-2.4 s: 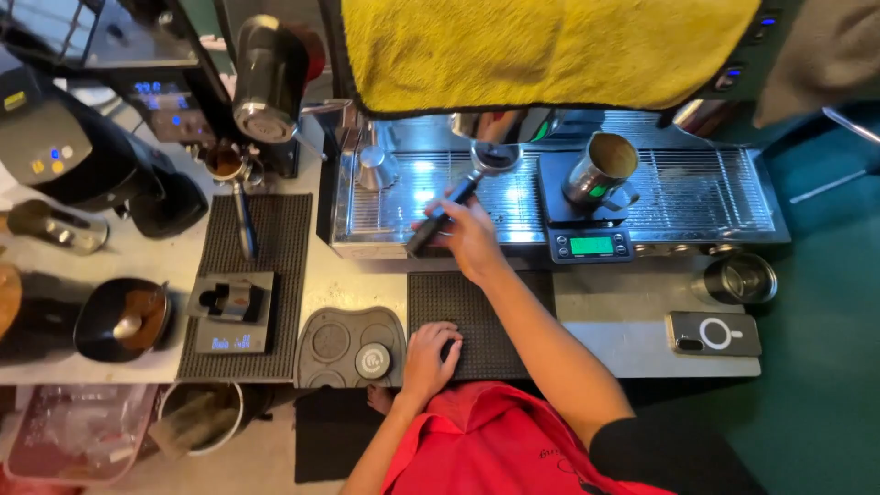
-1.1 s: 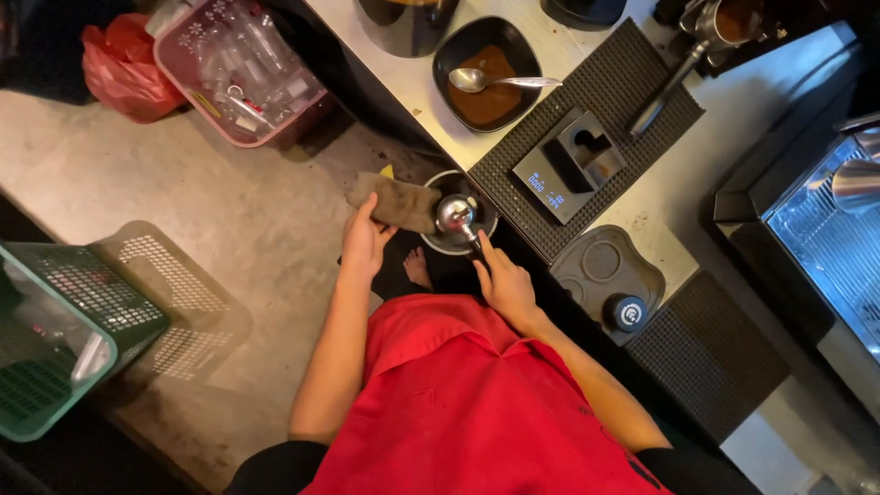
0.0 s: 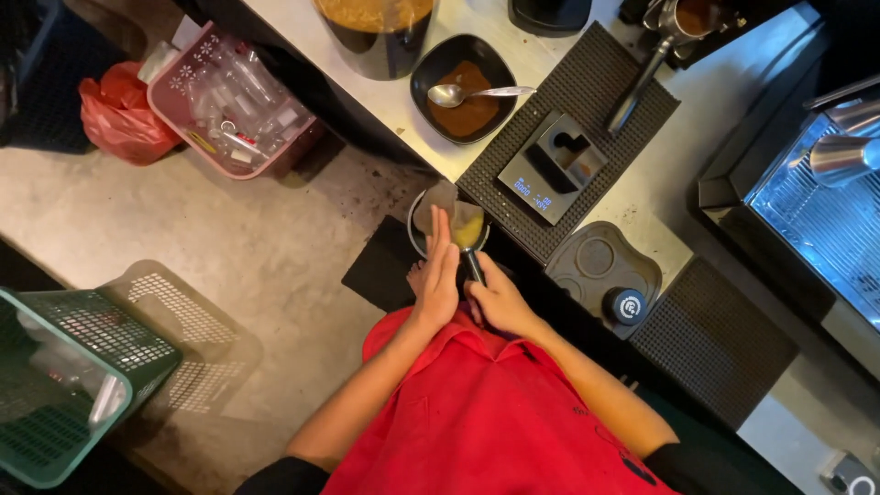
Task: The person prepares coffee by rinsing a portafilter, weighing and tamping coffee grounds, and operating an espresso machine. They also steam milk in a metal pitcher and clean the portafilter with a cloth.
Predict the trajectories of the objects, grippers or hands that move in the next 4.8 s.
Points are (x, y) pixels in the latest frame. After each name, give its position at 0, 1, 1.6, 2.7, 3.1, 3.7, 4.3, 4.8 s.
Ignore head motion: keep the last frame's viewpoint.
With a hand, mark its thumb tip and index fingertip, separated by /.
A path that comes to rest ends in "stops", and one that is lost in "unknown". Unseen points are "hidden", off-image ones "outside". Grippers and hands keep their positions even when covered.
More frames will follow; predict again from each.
steel portafilter with black handle: (470, 257) (480, 257) (482, 251) (466, 245) (505, 272) (674, 328) (739, 339) (728, 340)
brown cleaning cloth: (445, 217) (449, 224) (445, 230) (395, 223) (391, 225) (419, 219) stops
left hand: (456, 239)/(442, 205) (464, 258)/(462, 225) (434, 270)/(436, 256) (388, 229)/(388, 227) (344, 232)/(348, 242) (675, 339)/(683, 317) (694, 361)/(707, 341) (528, 199)/(540, 198)
right hand: (468, 287)/(454, 263) (485, 288)/(468, 268) (495, 285)/(481, 276) (476, 272)/(476, 239) (516, 308)/(494, 284) (691, 362)/(681, 335) (737, 351)/(772, 346) (636, 127)/(652, 113)

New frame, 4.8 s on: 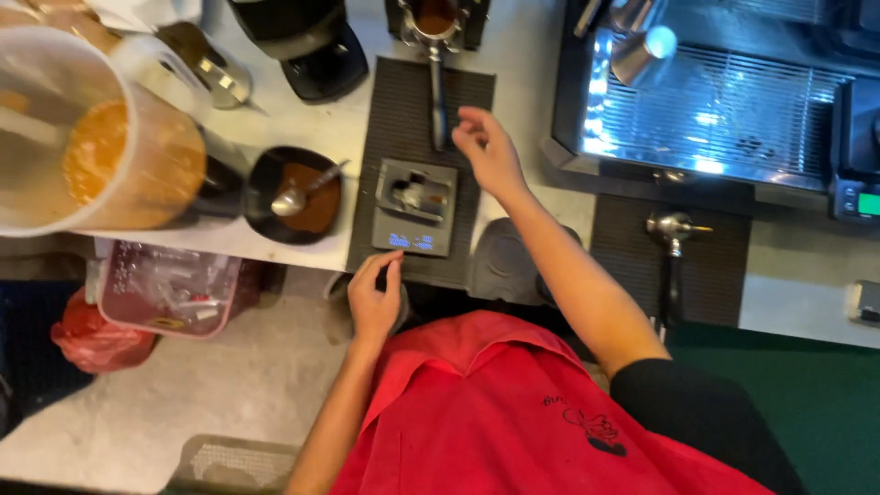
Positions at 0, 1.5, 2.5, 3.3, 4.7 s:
steel portafilter with black handle: (436, 66) (441, 187) stops
black bowl of coffee grounds: (294, 195) (294, 195) (294, 195) (285, 250) (327, 226)
metal spoon: (305, 190) (305, 190) (305, 190) (279, 245) (356, 208)
metal dosing ring: (435, 15) (402, 181) stops
left hand: (393, 261)/(403, 254) (364, 257)/(371, 255) (304, 259)/(294, 256) (274, 292)/(229, 269) (305, 270)/(260, 236)
right hand: (455, 133)/(462, 112) (478, 176)/(482, 178) (337, 216)/(361, 204) (303, 238)/(294, 219) (384, 223)/(376, 227)

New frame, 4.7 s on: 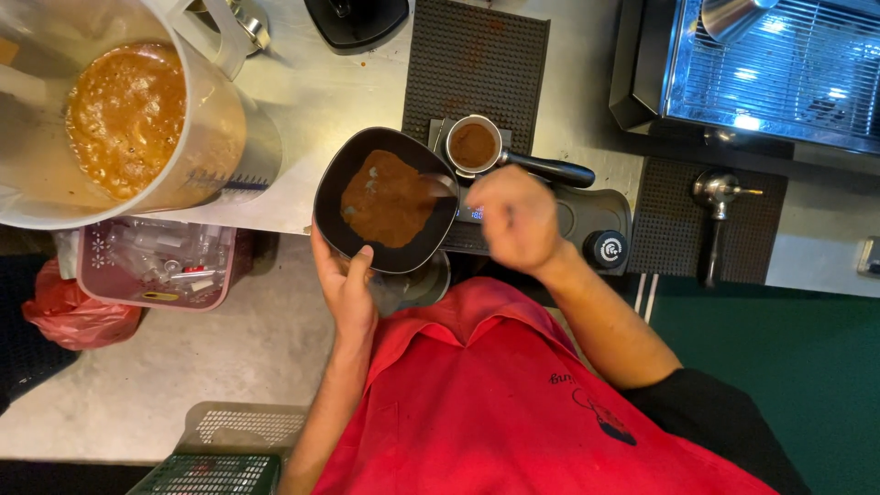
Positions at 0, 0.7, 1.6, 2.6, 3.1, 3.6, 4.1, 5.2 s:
steel portafilter with black handle: (512, 158) (512, 158) (560, 203) (546, 300) (543, 294) (548, 296) (549, 295) (557, 298)
black bowl of coffee grounds: (386, 201) (331, 188) (335, 174) stops
metal spoon: (443, 186) (345, 169) stops
metal dosing ring: (473, 144) (473, 144) (536, 167) (561, 274) (563, 211) stops
round black coffee distributor with logo: (606, 249) (606, 249) (606, 249) (606, 249) (600, 240) (575, 271) (560, 267) (609, 242)
left hand: (366, 250)/(313, 213) (325, 220)/(288, 226) (390, 251)/(393, 242) (572, 307)/(599, 253) (595, 278)/(625, 232) (572, 300)/(596, 256) (574, 298)/(553, 260) (605, 271)/(630, 233)
right hand: (482, 204)/(470, 207) (390, 219)/(399, 185) (567, 208)/(566, 238) (547, 313)/(537, 327) (547, 308)/(539, 323) (552, 308)/(547, 326) (556, 310)/(546, 323) (560, 313)/(553, 331)

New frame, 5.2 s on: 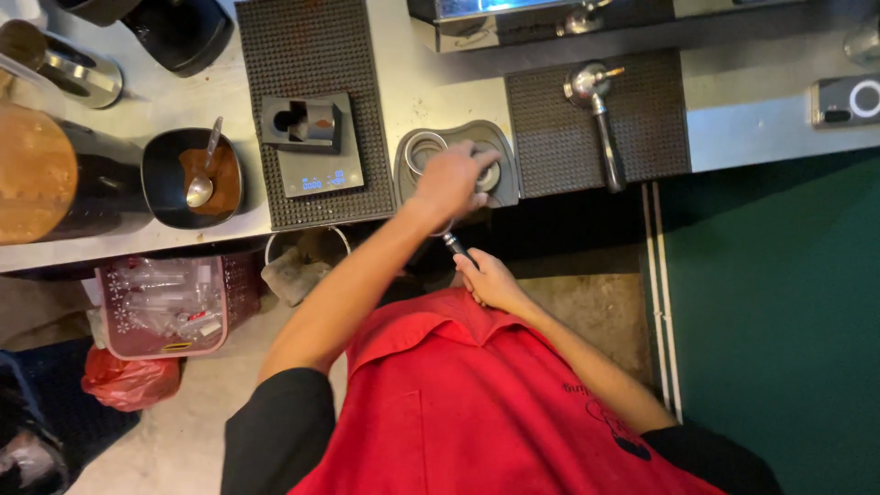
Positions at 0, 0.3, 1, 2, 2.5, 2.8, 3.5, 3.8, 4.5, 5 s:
steel portafilter with black handle: (452, 243) (427, 237) (186, 52) (160, 18) (195, 50) (297, 115) (739, 173) (843, 134) outside outside
left hand: (484, 202)/(496, 155) (482, 248)/(478, 211) (316, 236)/(275, 198) (329, 242)/(285, 198) (320, 243)/(287, 200) (343, 272)/(346, 261) (679, 227)/(692, 209) (746, 189)/(767, 168) (773, 1)/(769, 32) (702, 8)/(714, 34)
right hand: (458, 257)/(459, 278) (455, 257)/(470, 286) (202, 74)/(226, 92) (149, 28)/(176, 39) (194, 59)/(214, 76) (299, 131)/(322, 146) (728, 188)/(707, 186) (838, 144)/(806, 145) outside outside

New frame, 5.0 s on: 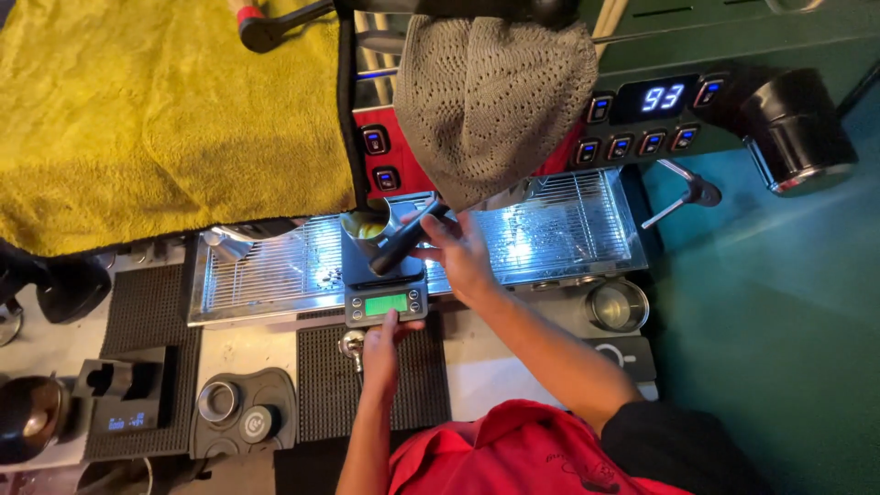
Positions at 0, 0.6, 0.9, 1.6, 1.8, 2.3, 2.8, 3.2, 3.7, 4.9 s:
steel portafilter with black handle: (417, 230) (489, 224) (509, 222) (521, 229) stops
black scale with green display: (384, 278) (384, 278) (384, 278) (384, 278) (377, 276) (401, 275) (469, 266) stops
small steel pitcher: (369, 227) (369, 227) (369, 227) (369, 227) (363, 226) (393, 228) (465, 219) stops
left hand: (394, 309)/(420, 322) (462, 342)/(472, 345) (506, 330)/(511, 327) (366, 332)/(326, 309) (367, 320)/(337, 288) (383, 319)/(366, 286) (452, 313)/(428, 276) (460, 352)/(452, 331) (473, 362)/(466, 340) (465, 365)/(463, 344)
right hand: (426, 217)/(430, 203) (497, 226)/(471, 220) (504, 267)/(506, 207) (434, 299)/(448, 259) (421, 287)/(437, 250) (445, 287)/(453, 256) (518, 276)/(516, 251) (518, 335)/(513, 315) (477, 366)/(475, 344) (639, 289)/(646, 244)

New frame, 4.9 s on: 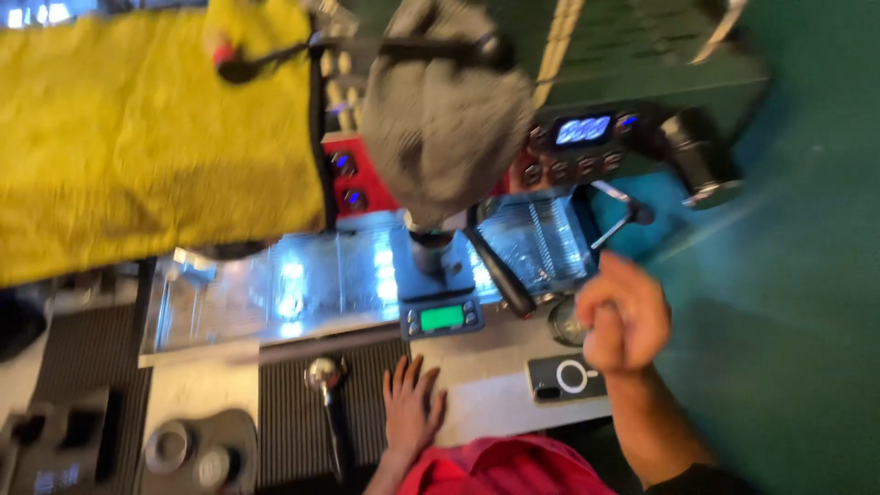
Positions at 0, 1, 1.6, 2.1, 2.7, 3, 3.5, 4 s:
steel portafilter with black handle: (330, 407) (327, 412) (294, 423) (256, 420) (65, 459) (36, 429) (32, 439) (38, 439)
metal dosing ring: (169, 447) (169, 447) (169, 447) (168, 439) (41, 455) (9, 422) outside outside
left hand: (441, 391)/(438, 370) outside/(319, 489) (157, 493)/(160, 483) (178, 445)/(143, 422) outside (24, 473)/outside (5, 481)/outside outside
right hand: (604, 303)/(606, 262) (317, 438)/(344, 432) (301, 434)/(290, 438) (250, 435)/(266, 424) (52, 477)/(73, 455) (16, 438)/(46, 428) (29, 462)/(28, 439) outside/(90, 464)

